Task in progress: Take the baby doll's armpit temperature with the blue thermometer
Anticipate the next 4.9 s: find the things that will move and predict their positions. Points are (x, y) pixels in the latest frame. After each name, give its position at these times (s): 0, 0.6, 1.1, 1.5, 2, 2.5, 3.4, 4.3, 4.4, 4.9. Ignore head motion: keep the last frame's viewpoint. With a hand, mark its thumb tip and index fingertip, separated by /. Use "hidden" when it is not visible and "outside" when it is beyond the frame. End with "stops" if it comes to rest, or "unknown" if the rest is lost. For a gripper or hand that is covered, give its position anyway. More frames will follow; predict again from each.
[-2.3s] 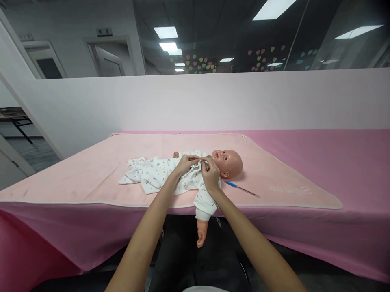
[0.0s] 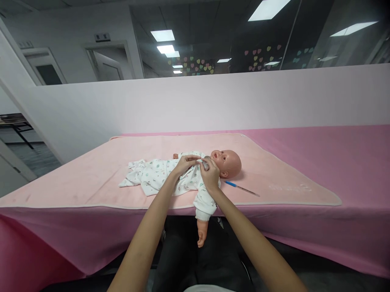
left hand: (200, 163)/(201, 159) (193, 163)/(195, 162) (191, 172)/(194, 168) (189, 170)/(191, 165) (190, 173)/(194, 169) (175, 170)/(175, 178) (189, 173)/(190, 169) stops
right hand: (202, 162)/(201, 160) (197, 168)/(190, 166) (199, 171)/(195, 170) (197, 172)/(192, 167) (198, 174)/(192, 168) (195, 170)/(192, 169) stops

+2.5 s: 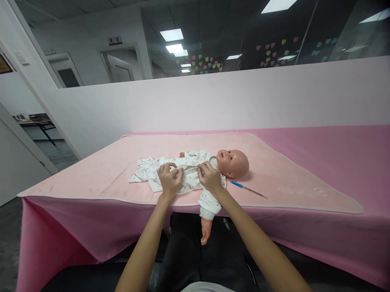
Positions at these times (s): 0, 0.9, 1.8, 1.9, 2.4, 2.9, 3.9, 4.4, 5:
left hand: (181, 168)/(180, 176) (195, 172)/(196, 167) (192, 171)/(197, 168) (193, 172)/(197, 168) (194, 171)/(197, 166) (195, 172)/(198, 168) (196, 169)/(196, 168) (192, 170)/(193, 168) (179, 170)/(182, 170)
right hand: (200, 169)/(197, 168) (199, 167)/(198, 167) (199, 168)/(198, 168) (199, 168)/(198, 168) (200, 167)/(198, 168) (200, 167)/(198, 167) (202, 165)/(200, 165) (204, 165)/(201, 165) (187, 172)/(184, 169)

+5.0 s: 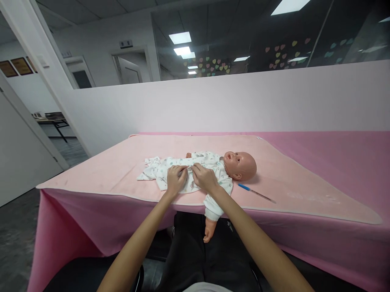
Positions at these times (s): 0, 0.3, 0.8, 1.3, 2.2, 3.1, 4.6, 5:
left hand: (186, 169)/(188, 169) (185, 171)/(189, 172) (184, 175)/(188, 169) (190, 173)/(192, 169) (192, 173)/(193, 172) (191, 174)/(193, 170) (180, 165)/(178, 165) (180, 166)/(181, 165)
right hand: (194, 172)/(191, 169) (195, 171)/(194, 168) (196, 171)/(197, 171) (195, 171)/(195, 171) (195, 170)/(196, 170) (196, 170)/(195, 170) (201, 166)/(203, 166) (202, 166)/(204, 166)

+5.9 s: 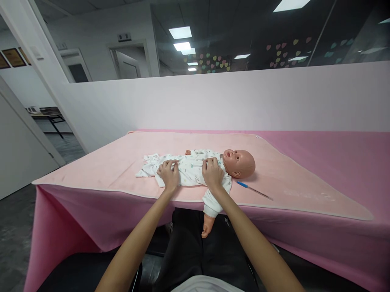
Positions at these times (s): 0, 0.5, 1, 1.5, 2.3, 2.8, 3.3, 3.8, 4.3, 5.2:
right hand: (206, 161)/(207, 162) (207, 162)/(207, 162) (207, 162)/(207, 163) (207, 162)/(206, 163) (205, 162)/(205, 162) (270, 202)/(267, 200) (260, 175)/(261, 178) (257, 179)/(261, 188) (255, 179)/(261, 189) (245, 187)/(249, 197)

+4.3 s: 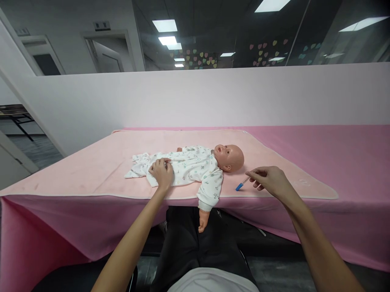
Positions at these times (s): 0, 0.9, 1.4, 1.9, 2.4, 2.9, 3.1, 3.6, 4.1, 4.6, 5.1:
blue-capped thermometer: (244, 182) (244, 180) (240, 178) (256, 168) (265, 139) (235, 156) (234, 158) (234, 159) (243, 155) (242, 155) (237, 156)
right hand: (245, 172)/(250, 180) (235, 180)/(240, 189) (231, 181)/(237, 190) (242, 173)/(240, 174) (247, 137)/(258, 148) (235, 149)/(242, 156) (234, 149)/(245, 154) (237, 147)/(247, 154) (236, 146)/(245, 151) (232, 148)/(246, 154) (232, 149)/(245, 154)

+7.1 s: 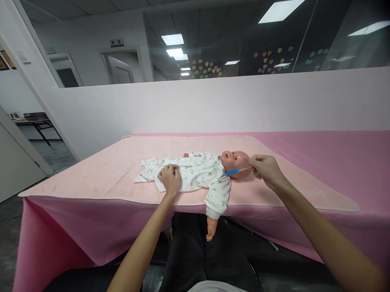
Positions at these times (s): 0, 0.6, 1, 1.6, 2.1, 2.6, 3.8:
blue-capped thermometer: (243, 170) (246, 185) stops
left hand: (175, 170)/(179, 169) (175, 170)/(178, 168) (221, 164)/(222, 158) (214, 166)/(214, 165) (214, 164)/(216, 162) (215, 166)/(216, 165) (214, 166)/(213, 165)
right hand: (243, 160)/(255, 167) (256, 181)/(261, 189) (254, 184)/(257, 188) (217, 167)/(214, 162) (218, 164)/(217, 160) (218, 164)/(214, 161) (218, 164)/(215, 164)

